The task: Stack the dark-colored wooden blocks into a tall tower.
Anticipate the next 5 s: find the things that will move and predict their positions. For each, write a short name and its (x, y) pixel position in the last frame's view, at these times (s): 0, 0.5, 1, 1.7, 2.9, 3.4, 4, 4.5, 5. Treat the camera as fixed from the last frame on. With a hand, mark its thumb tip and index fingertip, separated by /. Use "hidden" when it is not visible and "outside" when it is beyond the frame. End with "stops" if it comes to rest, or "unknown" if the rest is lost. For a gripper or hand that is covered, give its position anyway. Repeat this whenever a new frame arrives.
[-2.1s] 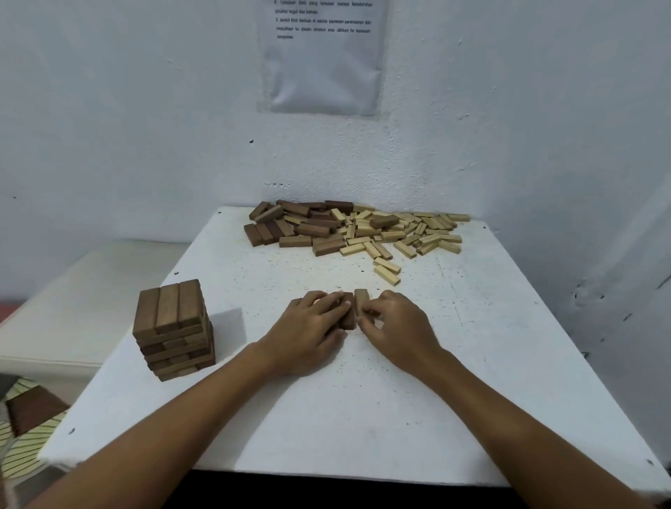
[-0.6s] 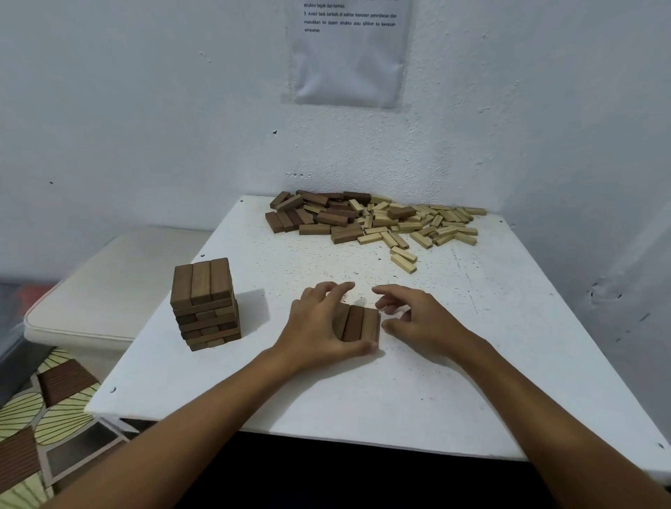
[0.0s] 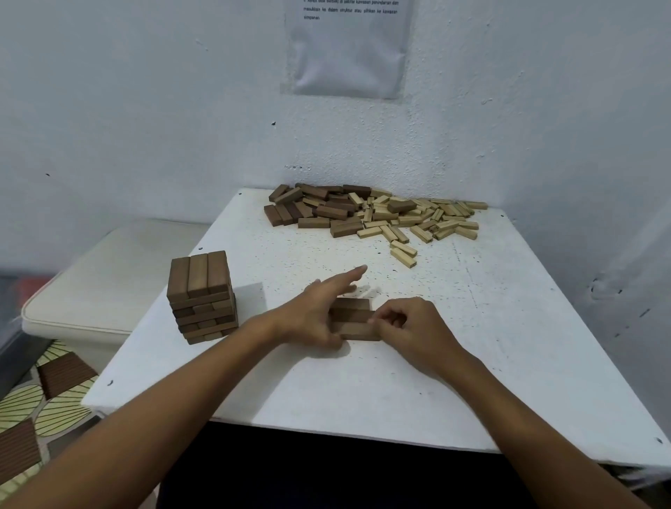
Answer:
row of three brown wooden blocks: (353, 318) (353, 318) (359, 318) (355, 318) (360, 298) (295, 245) (207, 256) (197, 262) (197, 264)
left hand: (346, 339)/(364, 267) (328, 266)/(330, 250) (349, 280)/(344, 256) (345, 340)/(341, 275) (351, 322)/(342, 266) (282, 267)/(279, 213) (191, 282)/(184, 230) (180, 288)/(174, 234) (178, 290)/(173, 236)
right hand: (374, 322)/(372, 327) (390, 269)/(383, 259) (370, 277)/(375, 259) (368, 347)/(379, 269) (376, 324)/(380, 259) (314, 269)/(316, 201) (226, 275)/(224, 212) (219, 279)/(213, 216) (218, 280)/(212, 216)

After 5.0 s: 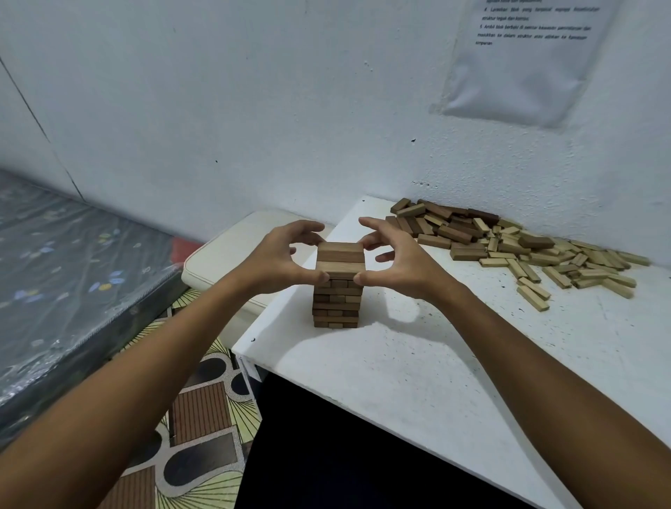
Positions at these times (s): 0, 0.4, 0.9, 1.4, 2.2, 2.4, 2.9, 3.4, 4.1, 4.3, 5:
row of three brown wooden blocks: hidden hidden hidden hidden hidden hidden hidden hidden (475, 288) (470, 298) (470, 302)
left hand: (329, 278)/(324, 230) (330, 277)/(327, 231) (333, 280)/(330, 233) (376, 248)/(373, 218) (537, 299)/(535, 273) (524, 295)/(521, 271) (470, 252)/(463, 229) (461, 251)/(464, 242) (461, 277)/(464, 277) (463, 289)/(463, 285) (466, 312)/(468, 310)
right hand: (354, 277)/(359, 219) (354, 277)/(360, 218) (355, 278)/(360, 217) (402, 244)/(402, 223) (553, 292)/(557, 272) (551, 292)/(554, 273) (539, 250)/(529, 239) (515, 247)/(525, 242) (479, 304)/(481, 284) (471, 305)/(468, 291) (501, 298)/(476, 286)

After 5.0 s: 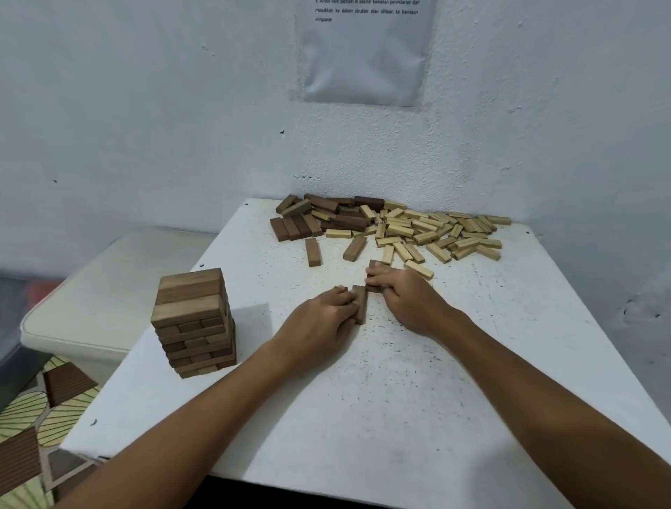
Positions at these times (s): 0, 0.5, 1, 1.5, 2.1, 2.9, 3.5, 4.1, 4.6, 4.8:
row of three brown wooden blocks: (360, 300) (352, 327) (350, 329) (350, 344) (350, 346) (351, 347) (341, 261) (202, 269) (186, 284) (184, 285)
left hand: (353, 315)/(358, 311) (343, 339)/(338, 347) (352, 352)/(344, 292) (348, 367)/(348, 305) (345, 372)/(342, 299) (349, 371)/(343, 308) (345, 294)/(332, 225) (196, 297)/(192, 237) (179, 312)/(180, 251) (176, 314)/(178, 254)
right hand: (389, 288)/(366, 280) (389, 339)/(362, 333) (364, 356)/(359, 304) (361, 369)/(358, 311) (357, 377)/(353, 301) (357, 374)/(352, 307) (346, 294)/(341, 222) (208, 295)/(200, 228) (191, 306)/(182, 242) (190, 309)/(182, 244)

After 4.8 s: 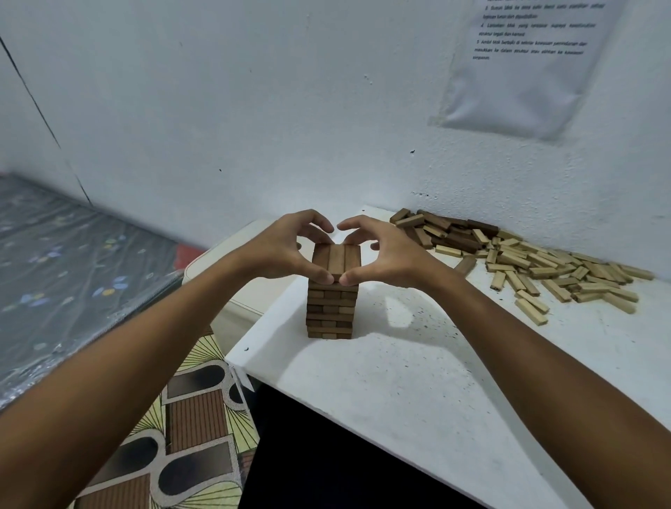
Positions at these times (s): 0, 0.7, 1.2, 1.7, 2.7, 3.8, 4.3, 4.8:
left hand: (335, 279)/(334, 236) (334, 280)/(336, 237) (334, 280)/(337, 237) (334, 280)/(337, 237) (333, 283)/(337, 237) (319, 286)/(326, 236) (320, 286)/(327, 237) (324, 279)/(328, 237)
right hand: (339, 279)/(336, 229) (339, 281)/(336, 230) (339, 281)/(336, 229) (339, 282)/(336, 229) (336, 261)/(338, 225) (351, 280)/(354, 225) stops

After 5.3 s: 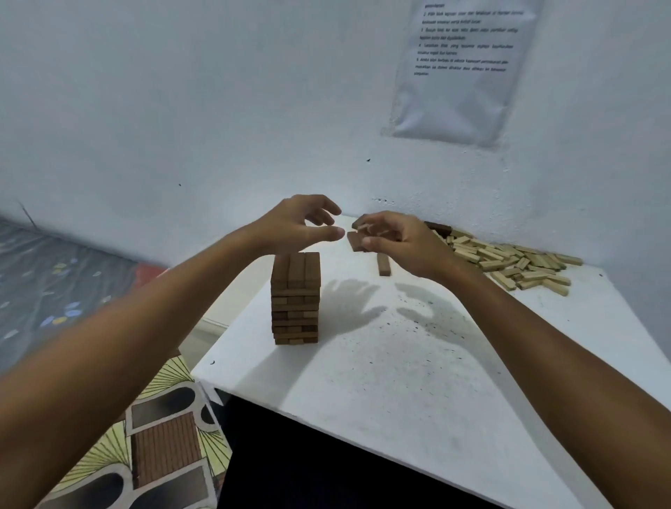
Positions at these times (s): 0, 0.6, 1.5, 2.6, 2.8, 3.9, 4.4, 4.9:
row of three wooden blocks with a darker middle: hidden hidden hidden hidden hidden (429, 276) (431, 294) (431, 310)
left hand: (342, 230)/(340, 214) (443, 264)/(439, 246) (425, 278)/(413, 259) (420, 295)/(423, 286) (416, 289)/(417, 284) (424, 294)/(416, 282) (438, 312)/(429, 276) (433, 325)/(429, 297)
right hand: (363, 238)/(362, 221) (452, 263)/(451, 247) (463, 286)/(466, 267) (447, 286)/(440, 270) (447, 282)/(440, 274) (434, 281)/(431, 278) (460, 286)/(446, 272) (444, 316)/(439, 315)

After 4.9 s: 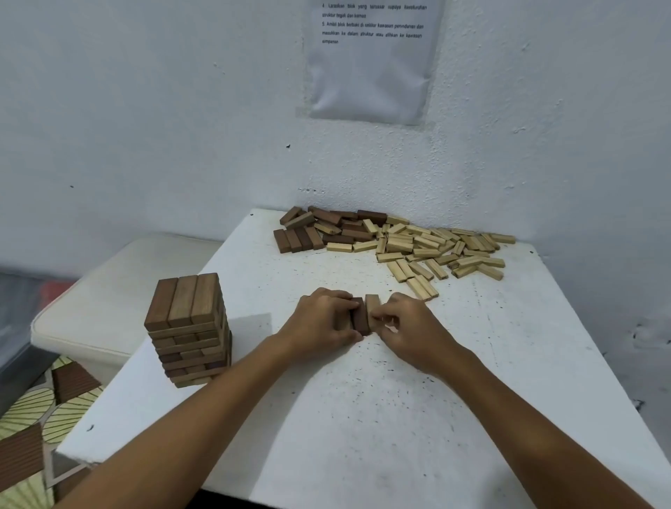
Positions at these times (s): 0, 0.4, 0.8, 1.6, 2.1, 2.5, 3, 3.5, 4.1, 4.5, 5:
row of three wooden blocks with a darker middle: (361, 317) (352, 342) (348, 348) (349, 350) (350, 350) (347, 351) (347, 350) (348, 349) (366, 319) (335, 251) (207, 258)
left hand: (363, 334)/(359, 301) (352, 363)/(353, 325) (358, 379)/(352, 321) (340, 374)/(361, 295) (314, 301)/(330, 284) (316, 299)/(330, 287) (332, 379)/(337, 303) (333, 368)/(331, 299) (356, 346)/(346, 282) (321, 281)/(310, 218) (182, 285)/(185, 224)
right hand: (374, 322)/(370, 321) (375, 361)/(365, 342) (368, 367)/(358, 335) (378, 363)/(365, 366) (385, 300)/(381, 282) (374, 300)/(375, 283) (359, 380)/(368, 298) (355, 378)/(370, 295) (380, 348)/(385, 273) (352, 279)/(361, 201) (222, 281)/(229, 208)

